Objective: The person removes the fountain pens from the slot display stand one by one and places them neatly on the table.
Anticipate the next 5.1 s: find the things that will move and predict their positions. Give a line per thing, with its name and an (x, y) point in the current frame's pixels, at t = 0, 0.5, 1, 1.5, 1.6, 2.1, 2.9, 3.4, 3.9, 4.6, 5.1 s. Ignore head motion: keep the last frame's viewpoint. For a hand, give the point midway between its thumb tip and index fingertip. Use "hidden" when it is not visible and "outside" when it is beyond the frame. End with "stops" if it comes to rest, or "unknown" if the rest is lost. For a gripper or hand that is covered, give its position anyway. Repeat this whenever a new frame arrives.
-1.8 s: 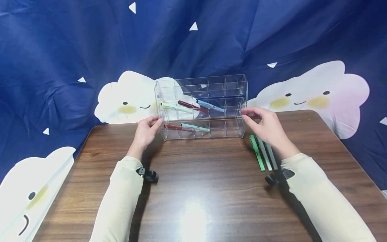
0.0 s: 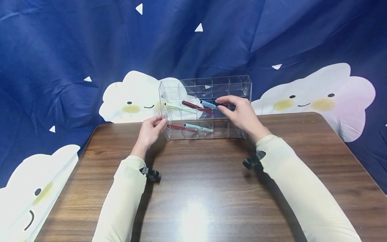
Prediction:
blue fountain pen: (213, 106) (212, 106) (212, 106) (215, 104) (215, 104) (216, 100) (222, 96) (227, 97) (235, 100) (245, 108) (251, 112)
right hand: (222, 104) (217, 105) (218, 105) (218, 102) (218, 102) (218, 97) (225, 91) (230, 93) (238, 98) (248, 105) (255, 108)

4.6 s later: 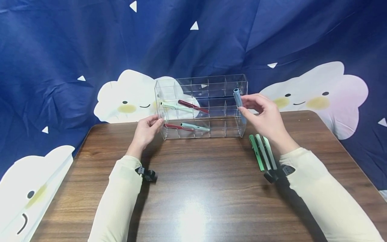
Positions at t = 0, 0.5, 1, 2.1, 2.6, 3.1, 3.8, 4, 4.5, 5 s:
blue fountain pen: (241, 107) (247, 111) (255, 117) (269, 129) (273, 133) (278, 138) (279, 145) (279, 147) (278, 149) (278, 150)
right hand: (244, 104) (251, 107) (258, 112) (272, 123) (276, 126) (282, 131) (281, 137) (281, 139) stops

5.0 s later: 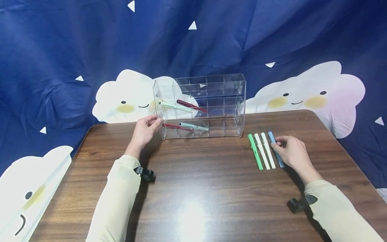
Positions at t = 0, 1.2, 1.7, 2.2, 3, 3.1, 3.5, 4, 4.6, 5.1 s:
right hand: (278, 140) (270, 132) (259, 130) (249, 130) (234, 126) (232, 127) (225, 128) (214, 127) (202, 128) (198, 126)

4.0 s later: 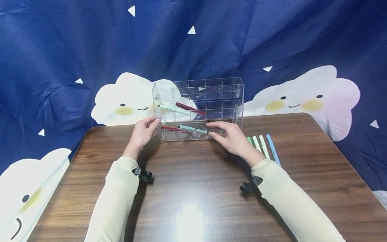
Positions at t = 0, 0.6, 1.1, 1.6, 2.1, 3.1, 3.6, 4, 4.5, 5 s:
pale teal fountain pen: (193, 129) (193, 129) (193, 129) (192, 129) (192, 129) (196, 125) (201, 122) (206, 121) (218, 126) (225, 129)
right hand: (212, 129) (201, 130) (196, 129) (193, 128) (193, 129) (197, 124) (202, 120) (208, 121) (219, 124) (227, 127)

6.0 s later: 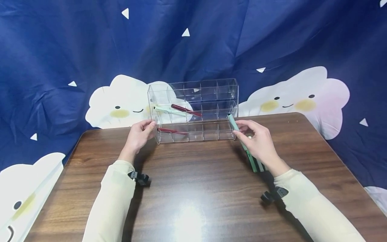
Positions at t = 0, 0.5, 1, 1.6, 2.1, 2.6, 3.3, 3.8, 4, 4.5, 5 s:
pale teal fountain pen: (237, 130) (246, 132) (254, 134) (263, 136) (272, 141) (276, 145) (278, 148) stops
right hand: (239, 127) (247, 128) (254, 129) (264, 131) (273, 135) (277, 139) (280, 141) (279, 142) (279, 142) (279, 142) (276, 137)

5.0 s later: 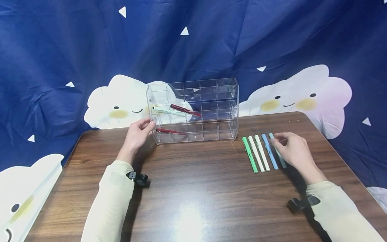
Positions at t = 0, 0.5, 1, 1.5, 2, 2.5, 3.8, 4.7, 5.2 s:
right hand: (277, 137) (272, 133) (262, 131) (255, 128) (246, 126) (240, 122) (222, 118) (213, 112) (204, 112)

